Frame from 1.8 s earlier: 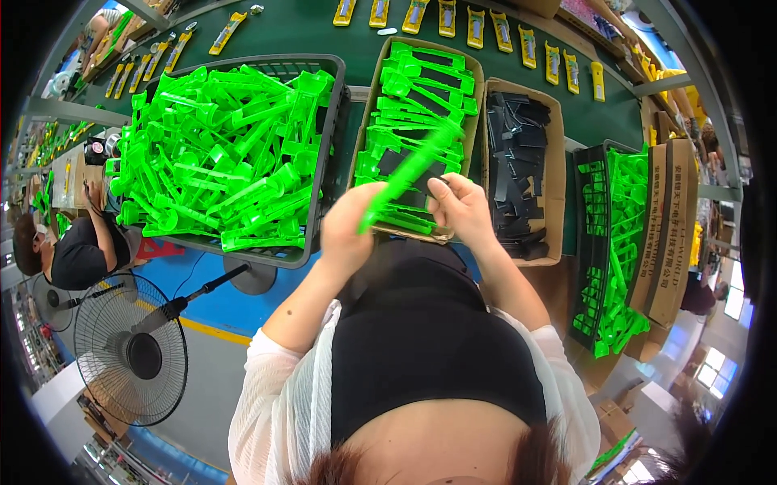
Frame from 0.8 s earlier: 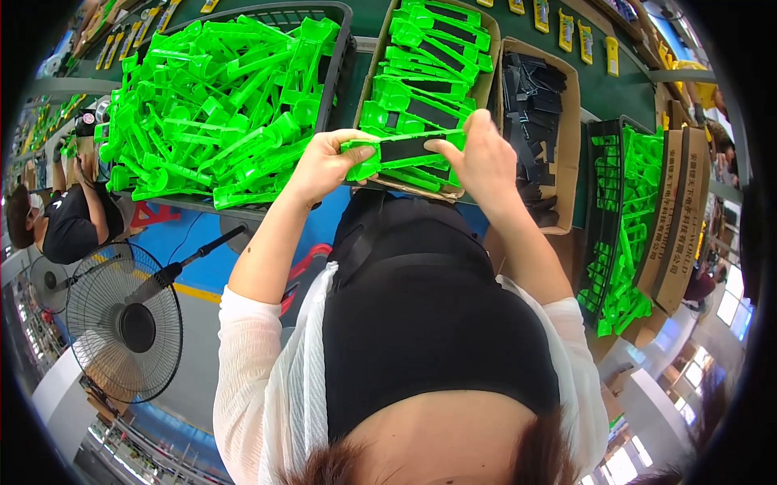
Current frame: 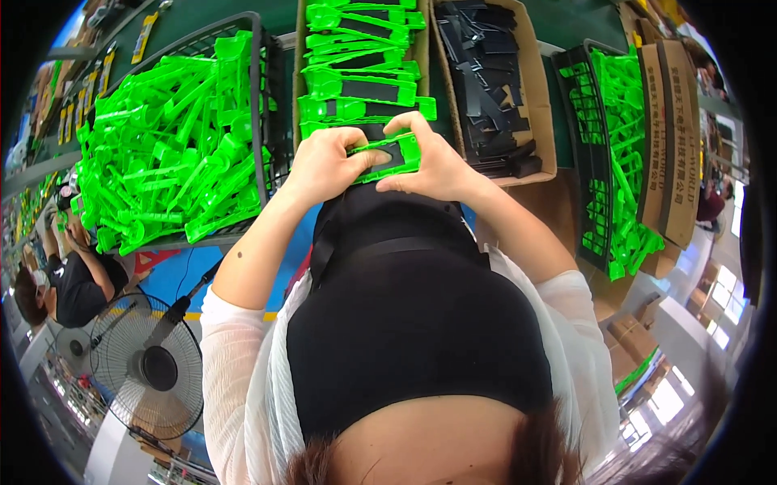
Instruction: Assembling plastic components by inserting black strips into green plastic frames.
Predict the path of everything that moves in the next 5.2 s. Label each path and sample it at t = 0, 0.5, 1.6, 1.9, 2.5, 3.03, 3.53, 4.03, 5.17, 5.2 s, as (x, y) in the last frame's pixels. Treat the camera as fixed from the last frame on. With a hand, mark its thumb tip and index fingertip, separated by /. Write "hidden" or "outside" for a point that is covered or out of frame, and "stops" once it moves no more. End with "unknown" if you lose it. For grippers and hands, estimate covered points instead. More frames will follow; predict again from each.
green plastic frame: (379, 158) (368, 133) (372, 140) stops
black strip: (385, 156) (372, 133) stops
green plastic frame: hidden hidden hidden (213, 33) (509, 55) (561, 74) (533, 68) (468, 116) (436, 114) (433, 103)
black strip: hidden hidden (465, 72) (492, 86) (577, 110) (590, 126) (570, 115) (480, 116) (445, 113) (442, 103)
left hand: (382, 155)/(362, 160) (377, 150)/(379, 102) (190, 63)/(182, 63) (213, 76)/(212, 63) (430, 85)/(418, 70) (496, 93)/(478, 78) (469, 102)/(452, 88) (404, 116)/(408, 111) (404, 120)/(402, 114) (398, 103)/(396, 97)
right hand: (377, 184)/(394, 127) (470, 100)/(480, 99) (462, 95)/(466, 94) (472, 106)/(472, 109) (531, 116)/(529, 114) (526, 128)/(526, 128) (522, 109)/(510, 112) (474, 115)/(471, 123) (417, 135)/(438, 105) (419, 131)/(434, 105)

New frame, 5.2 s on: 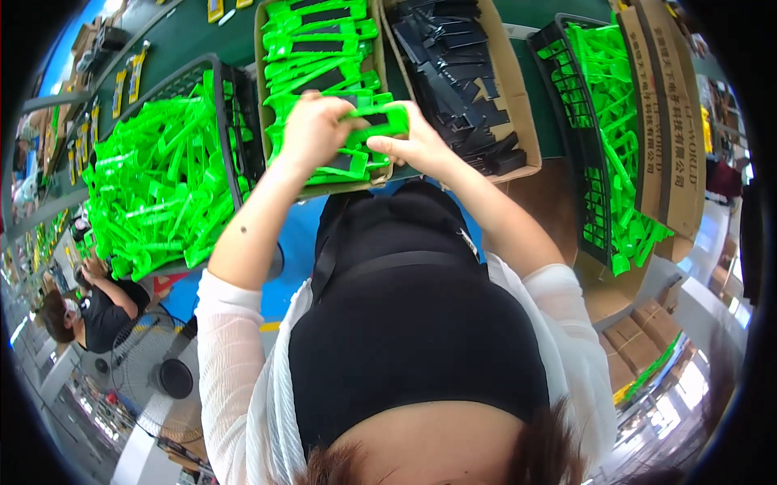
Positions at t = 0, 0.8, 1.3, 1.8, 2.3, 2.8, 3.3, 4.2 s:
black strip: (338, 161) (328, 170) (318, 167) (301, 159) stops
green plastic frame: (367, 121) (322, 124) (319, 119) (325, 124) stops
black strip: (373, 120) (330, 125) (323, 115) (329, 121) stops
black strip: hidden hidden hidden (400, 81) (406, 93) (405, 97) (404, 114) (400, 127)
green plastic frame: hidden hidden hidden hidden hidden hidden (113, 211) (268, 95)
left hand: (353, 120)/(350, 114) (341, 172)/(333, 124) (335, 157)/(301, 126) (286, 159)/(251, 158) (229, 148)/(214, 143) (175, 174)/(169, 168) (121, 223)/(105, 223) (255, 119)/(258, 117)
right hand: (374, 145)/(390, 115) (458, 107)/(464, 109) (411, 84)/(419, 83) (404, 101)/(406, 102) (414, 109)/(417, 104) (410, 115)/(414, 112) (412, 135)/(416, 131) (410, 146)/(415, 143)

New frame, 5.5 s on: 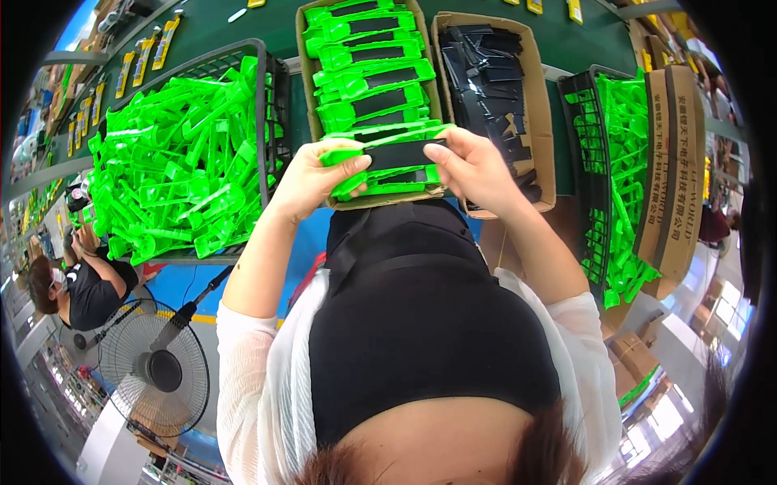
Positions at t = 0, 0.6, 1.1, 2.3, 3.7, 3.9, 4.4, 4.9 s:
black strip: (402, 155) (411, 123) hidden hidden hidden hidden hidden hidden
green plastic frame: (384, 150) (390, 115) (386, 125) (403, 104) (386, 154) (386, 147) (401, 146) (386, 63)
black strip: hidden hidden hidden (507, 122) (402, 153) (400, 143) (404, 151) (391, 61)
left hand: (367, 159)/(368, 155) (354, 143)/(354, 141) (354, 142)/(356, 136) (367, 143)/(378, 138) (363, 155)/(368, 150) (365, 150)/(371, 145) (389, 164)/(368, 159) (372, 65)/(365, 52)
right hand: (432, 148)/(432, 157) (453, 112)/(442, 112) unknown

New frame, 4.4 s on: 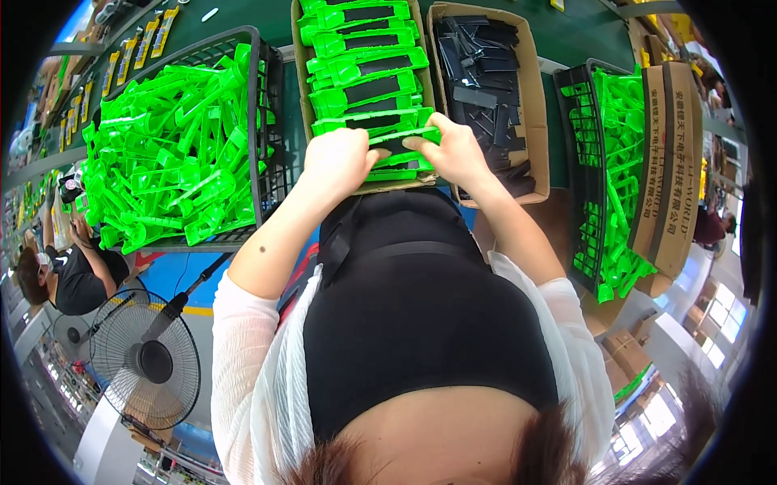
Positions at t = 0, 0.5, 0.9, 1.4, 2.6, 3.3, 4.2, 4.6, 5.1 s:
green plastic frame: (393, 137) (380, 54) (373, 43) (363, 43) (363, 43) hidden hidden hidden hidden
black strip: (396, 142) (385, 52) (377, 43) (368, 41) (368, 41) hidden hidden hidden hidden
green plastic frame: hidden hidden hidden hidden (284, 82) (379, 84) (398, 97) (382, 94) (369, 86)
black strip: hidden hidden hidden hidden (411, 102) (389, 127) (390, 128) (381, 128) (381, 127)
left hand: (381, 155)/(360, 150) (366, 55)/(360, 43) (363, 54)/(356, 26) (287, 104)/(281, 92) (282, 135)/(296, 120) (345, 132)/(363, 127) (351, 144)/(361, 131) (353, 132)/(364, 125) (335, 129)/(348, 120)
right hand: (411, 144)/(426, 136) (416, 185)/(423, 169) (406, 195)/(409, 192) (481, 122)/(493, 120) (440, 101)/(434, 101) (406, 119)/(389, 125) (406, 130)/(407, 118) (397, 126)/(402, 120) (404, 126)/(405, 116)

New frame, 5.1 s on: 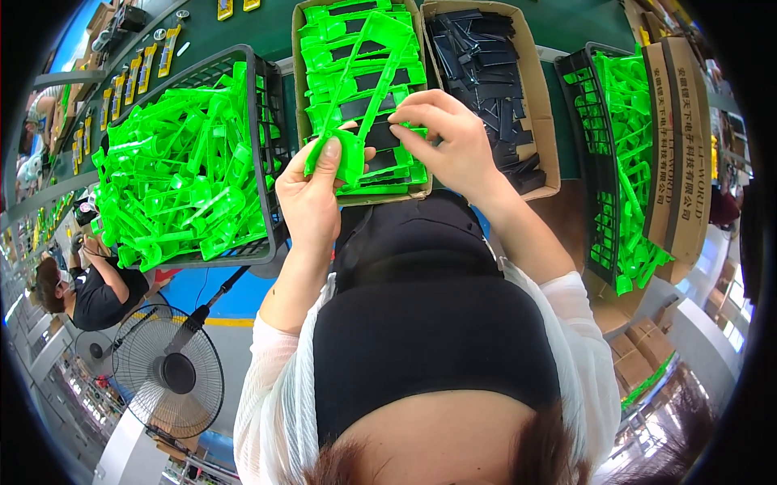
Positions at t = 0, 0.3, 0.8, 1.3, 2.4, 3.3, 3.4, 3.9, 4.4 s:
green plastic frame: (362, 95) (359, 92) (310, 78) (362, 151) (383, 144) (435, 141) (435, 137) (340, 16) (343, 19)
black strip: (379, 135) (381, 131) (382, 131) (386, 146) (391, 148) (434, 145) (434, 140) hidden hidden
left hand: (332, 141)/(346, 130) (331, 139)/(345, 128) (300, 132)/(311, 116) (336, 152)/(346, 148) (385, 164)/(353, 165) (434, 147)/(398, 150) (432, 136)/(397, 135) (343, 20)/outside (243, 115)/(236, 109)
right hand: (402, 131)/(402, 120) (404, 127)/(406, 115) (416, 131)/(421, 138) (415, 140)/(428, 150) (406, 148)/(428, 134) (417, 162)/(454, 130) (417, 156)/(449, 126) (492, 127)/(504, 128) (505, 112)/(506, 116)

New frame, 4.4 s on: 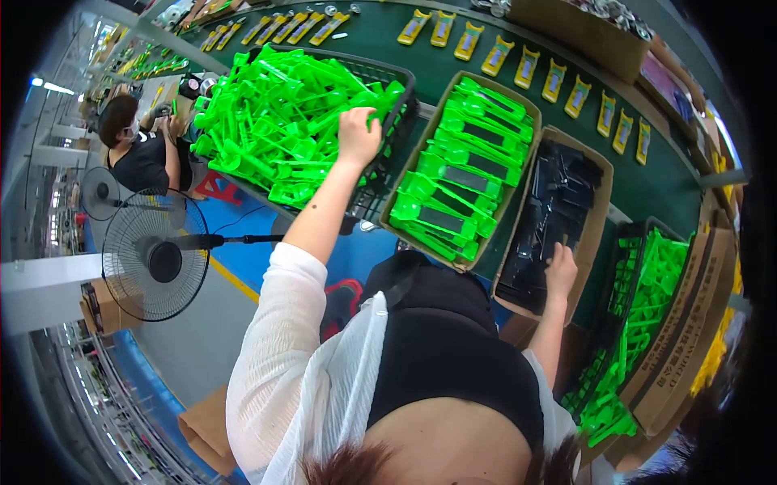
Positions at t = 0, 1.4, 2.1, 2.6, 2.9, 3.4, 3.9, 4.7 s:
green plastic frame: hidden (296, 102) (437, 154) (427, 122) (415, 137) (428, 196) (431, 195) (443, 213)
black strip: hidden (488, 174) (460, 190) (447, 173) (457, 191) (436, 197) (439, 195) (448, 217)
left hand: (377, 123)/(375, 115) (297, 106)/(304, 104) (432, 170)/(444, 159) (429, 174)/(436, 155) (402, 160)/(404, 136) (407, 191)/(414, 189) (408, 188)/(414, 186) (440, 212)/(436, 204)
right hand: (558, 247)/(557, 251) (486, 194)/(493, 195) (467, 205)/(470, 215) (456, 191)/(455, 201) (474, 199)/(472, 210) (456, 200)/(462, 212) (452, 198)/(479, 208) (434, 225)/(465, 210)

